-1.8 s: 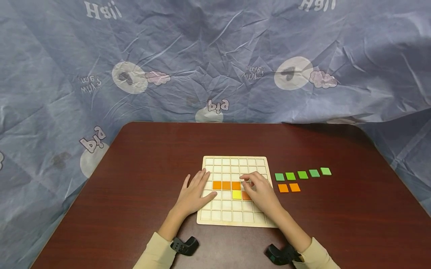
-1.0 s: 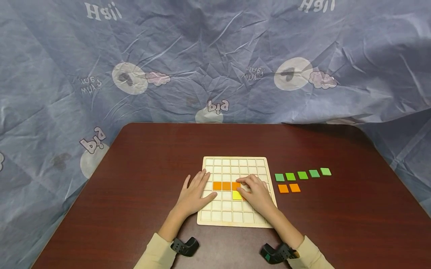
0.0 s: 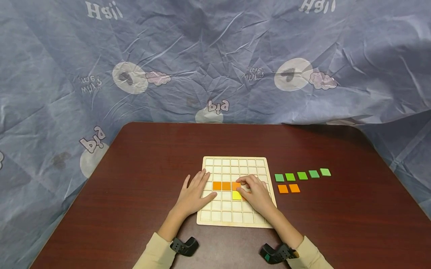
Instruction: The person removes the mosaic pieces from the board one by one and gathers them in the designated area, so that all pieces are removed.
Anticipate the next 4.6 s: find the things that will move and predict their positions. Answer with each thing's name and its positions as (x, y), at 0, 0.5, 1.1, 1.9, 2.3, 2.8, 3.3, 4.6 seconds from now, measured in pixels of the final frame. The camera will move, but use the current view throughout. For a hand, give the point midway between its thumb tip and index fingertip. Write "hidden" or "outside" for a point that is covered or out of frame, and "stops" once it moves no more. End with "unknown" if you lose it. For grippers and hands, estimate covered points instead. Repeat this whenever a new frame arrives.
orange square tile: (236, 186) (237, 187) (237, 186) (245, 178) (264, 176) (294, 180) (305, 184) (305, 186)
right hand: (241, 186) (242, 187) (242, 186) (250, 176) (269, 175) (299, 178) (310, 181) (311, 182)

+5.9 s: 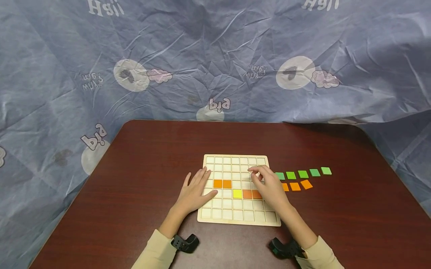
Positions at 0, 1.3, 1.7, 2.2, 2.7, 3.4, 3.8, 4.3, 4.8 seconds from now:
right hand: (254, 173) (234, 181) stops

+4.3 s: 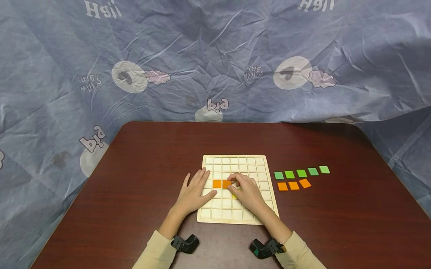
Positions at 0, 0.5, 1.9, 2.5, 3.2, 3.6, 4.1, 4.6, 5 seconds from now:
orange square tile: (227, 185) (229, 183) (313, 179) (319, 181) stops
right hand: (232, 184) (234, 183) (318, 175) (324, 179) (324, 180) (324, 180) (325, 180) (308, 174) (257, 175)

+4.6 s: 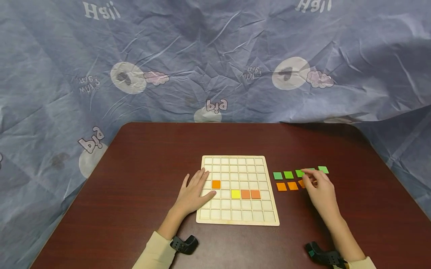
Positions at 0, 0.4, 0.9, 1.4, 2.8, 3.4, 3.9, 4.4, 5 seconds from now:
orange square tile: (216, 185) (216, 185) (216, 185) (216, 184) (225, 179) (273, 173) (317, 171) (330, 178) (330, 180)
right hand: (307, 174) (256, 175) (222, 181) (220, 184) (230, 177) (277, 170) (322, 167) (336, 174) (336, 177)

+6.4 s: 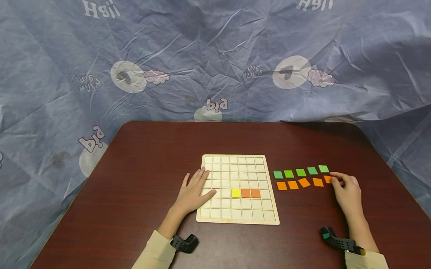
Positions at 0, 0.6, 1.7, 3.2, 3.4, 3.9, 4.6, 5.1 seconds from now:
salmon square tile: (255, 194) (255, 194) (255, 194) (256, 193) (256, 193) (259, 193) (285, 198) (285, 198)
right hand: (338, 175) (320, 166) (259, 193) (258, 194) (258, 195) (262, 193) (286, 196) (287, 196)

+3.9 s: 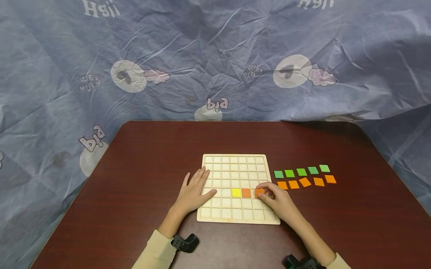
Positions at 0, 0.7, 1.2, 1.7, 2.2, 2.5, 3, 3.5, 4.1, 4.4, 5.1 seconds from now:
salmon square tile: (260, 193) (286, 198) stops
right hand: (262, 193) (287, 196) (288, 196) (288, 196) (289, 191) (277, 190) (252, 190) stops

